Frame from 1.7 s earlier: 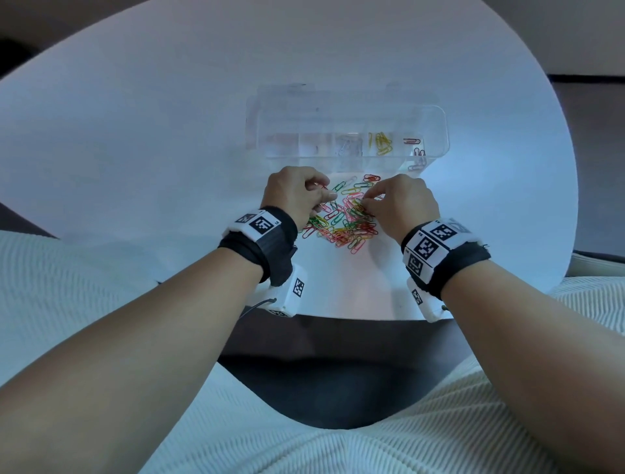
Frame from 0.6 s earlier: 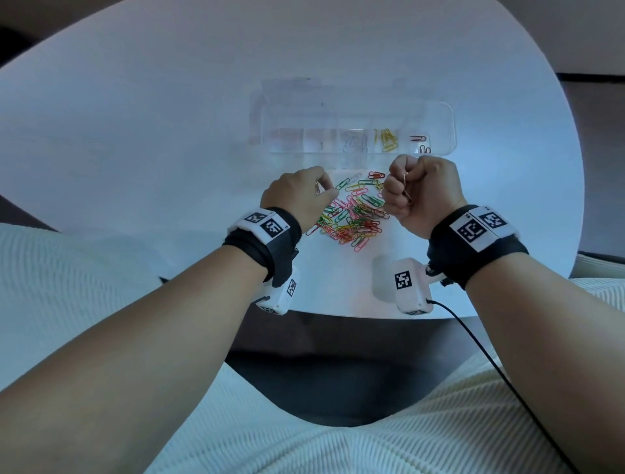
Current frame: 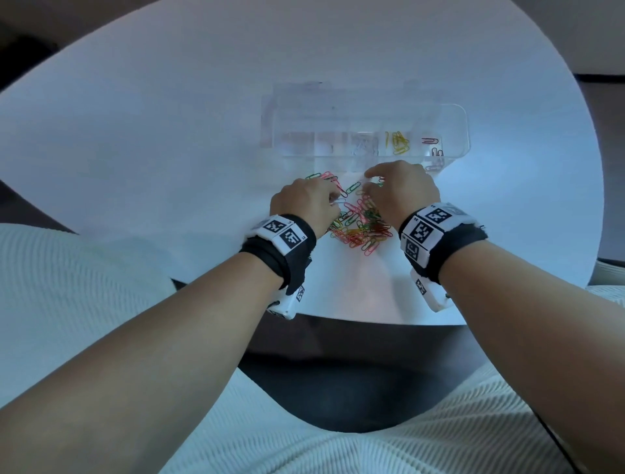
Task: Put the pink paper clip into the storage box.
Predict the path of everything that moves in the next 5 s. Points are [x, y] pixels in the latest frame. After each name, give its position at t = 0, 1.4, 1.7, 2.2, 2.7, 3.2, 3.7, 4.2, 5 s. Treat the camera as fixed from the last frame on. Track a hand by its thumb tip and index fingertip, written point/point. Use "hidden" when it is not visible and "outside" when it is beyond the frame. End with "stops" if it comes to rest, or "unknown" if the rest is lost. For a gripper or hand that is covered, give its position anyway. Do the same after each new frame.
bunch of white paper clips: hidden [414, 137] [364, 143] stops
left hand: [334, 200]/[340, 193] [320, 158]/[323, 144] [331, 127]/[356, 131] [376, 122]/[377, 121] [355, 127]/[361, 109] [331, 193]/[338, 187] [323, 224]/[329, 217] [337, 240]/[347, 227] [342, 238]/[345, 226]
right hand: [367, 178]/[367, 170] [407, 132]/[418, 123] [398, 72]/[386, 101] [441, 66]/[418, 85] [452, 143]/[440, 111] [357, 234]/[349, 229] [360, 231]/[360, 227] [361, 228]/[361, 223] [390, 236]/[380, 244]

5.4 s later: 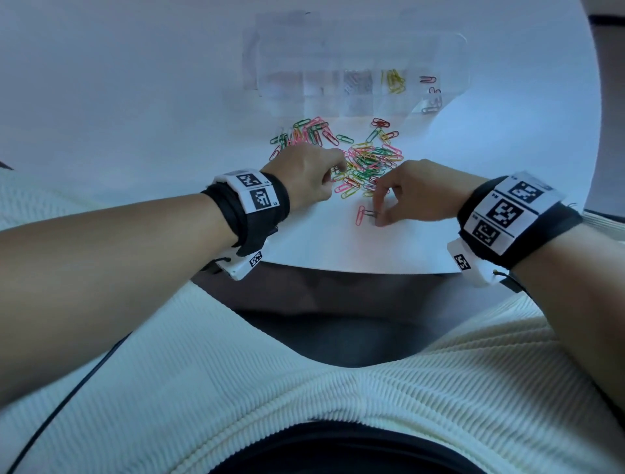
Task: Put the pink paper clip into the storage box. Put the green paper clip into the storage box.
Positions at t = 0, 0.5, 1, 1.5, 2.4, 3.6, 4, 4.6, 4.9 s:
pink paper clip: [359, 215] [359, 215] [341, 216] [339, 213] hidden hidden hidden hidden hidden
left hand: [330, 177]/[343, 167] [344, 186]/[338, 199] [345, 214]/[352, 212] [336, 206]/[334, 207] [351, 146]/[338, 156] unknown
right hand: [374, 221]/[381, 212] [368, 207]/[371, 205] [362, 212]/[371, 206] [365, 205]/[368, 201] [364, 201]/[373, 198] outside/[339, 24] [364, 30]/[352, 47] [338, 183]/[342, 190] [343, 179]/[343, 186]

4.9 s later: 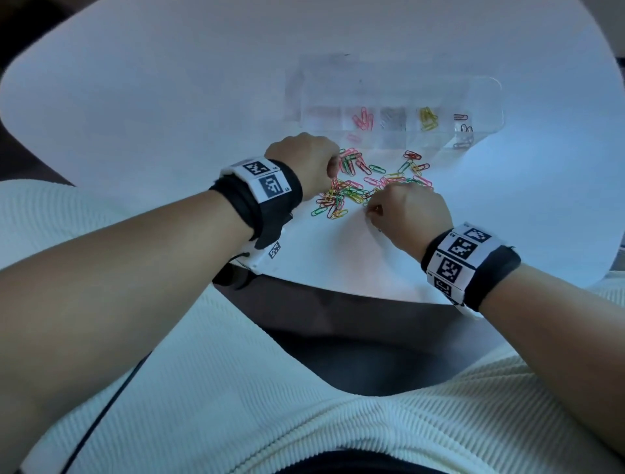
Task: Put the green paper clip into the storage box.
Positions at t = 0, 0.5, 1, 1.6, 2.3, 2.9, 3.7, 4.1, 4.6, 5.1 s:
left hand: [324, 175]/[334, 175] [348, 207]/[337, 202] [333, 190]/[340, 190] [335, 198]/[342, 190] [334, 194]/[340, 188] [334, 170]/[348, 164] [327, 129]/[346, 145] [362, 136]/[350, 178] [343, 96]/[322, 138] [335, 130]/[318, 142]
right hand: [375, 207]/[374, 214] [387, 181]/[385, 184] [377, 142]/[376, 168] [373, 179]/[375, 183] [408, 155]/[410, 164] [363, 177]/[366, 170] [371, 178]/[383, 185] [347, 167]/[354, 179] [366, 137]/[359, 142] [364, 154]/[373, 158]

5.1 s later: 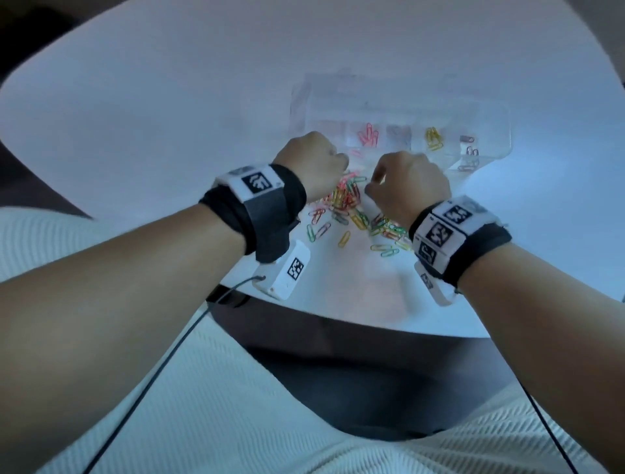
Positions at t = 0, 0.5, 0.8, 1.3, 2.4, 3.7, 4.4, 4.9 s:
left hand: [341, 157]/[324, 170] [342, 97]/[353, 112] [356, 95]/[348, 116] [368, 108]/[376, 118] [356, 240]/[353, 233] [340, 253]/[349, 252] [351, 199]/[348, 208] [348, 223]/[350, 219]
right hand: [370, 179]/[378, 183] [394, 121]/[384, 116] [371, 82]/[362, 109] [430, 71]/[407, 87] [379, 241]/[383, 238] [383, 248]/[389, 248] [387, 242]/[391, 244] [402, 225]/[405, 228]

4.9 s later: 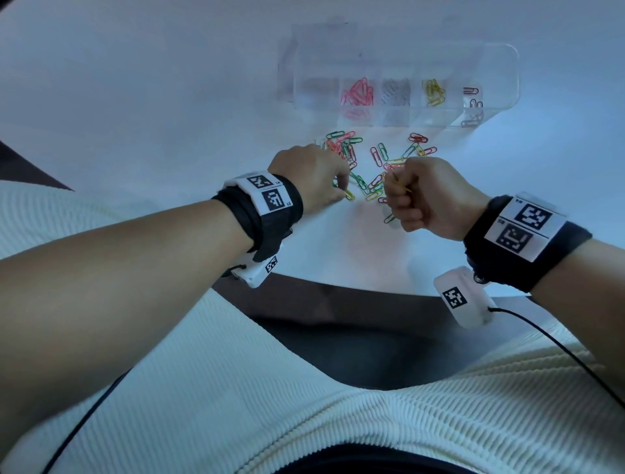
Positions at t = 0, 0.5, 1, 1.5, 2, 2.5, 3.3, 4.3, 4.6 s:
yellow paper clip: hidden hidden hidden hidden [352, 154] [329, 152] hidden hidden hidden
bunch of yellow paper clips: [408, 190] hidden hidden hidden [386, 170] [417, 167] hidden hidden hidden
left hand: [345, 187]/[347, 183] [345, 187]/[344, 187] [350, 191]/[344, 189] [344, 157]/[340, 169] [361, 134]/[366, 151] [333, 146]/[354, 137] [334, 118]/[356, 131] [453, 66]/[497, 58] [365, 128]/[389, 127]
right hand: [401, 186]/[404, 189] [388, 180]/[382, 193] [379, 195]/[381, 187] [382, 197]/[385, 194] [385, 168]/[395, 171] [426, 169]/[415, 159] [413, 128]/[387, 133] [488, 128]/[476, 131] [440, 151]/[435, 153]

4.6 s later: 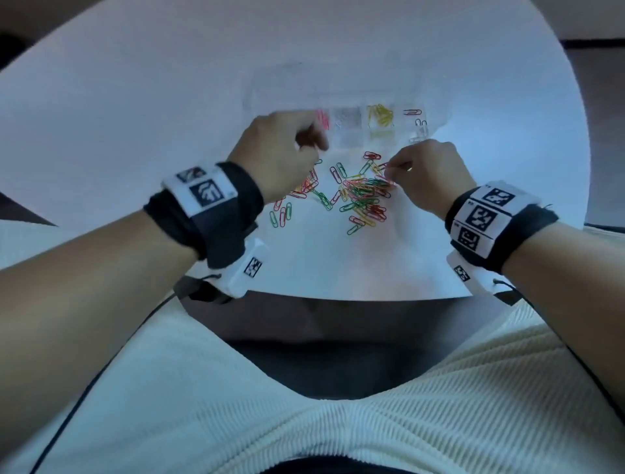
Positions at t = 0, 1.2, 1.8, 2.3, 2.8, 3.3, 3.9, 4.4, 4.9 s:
small bunch of pink paper clips: hidden hidden hidden hidden hidden [359, 169] [349, 137] [339, 106] hidden
left hand: [309, 150]/[330, 147] [349, 180]/[356, 167] [344, 198]/[333, 198] [348, 183]/[333, 184] [299, 164]/[324, 161] [326, 176]/[319, 173] [329, 161]/[310, 179] [297, 109]/[312, 132] [315, 88]/[304, 110]
right hand: [388, 165]/[385, 167] [379, 182]/[385, 185] [379, 188]/[388, 194] [393, 178]/[394, 186] [355, 174]/[363, 169] [361, 171]/[367, 177] [359, 144]/[368, 140] [340, 38]/[314, 89] [370, 25]/[350, 61]

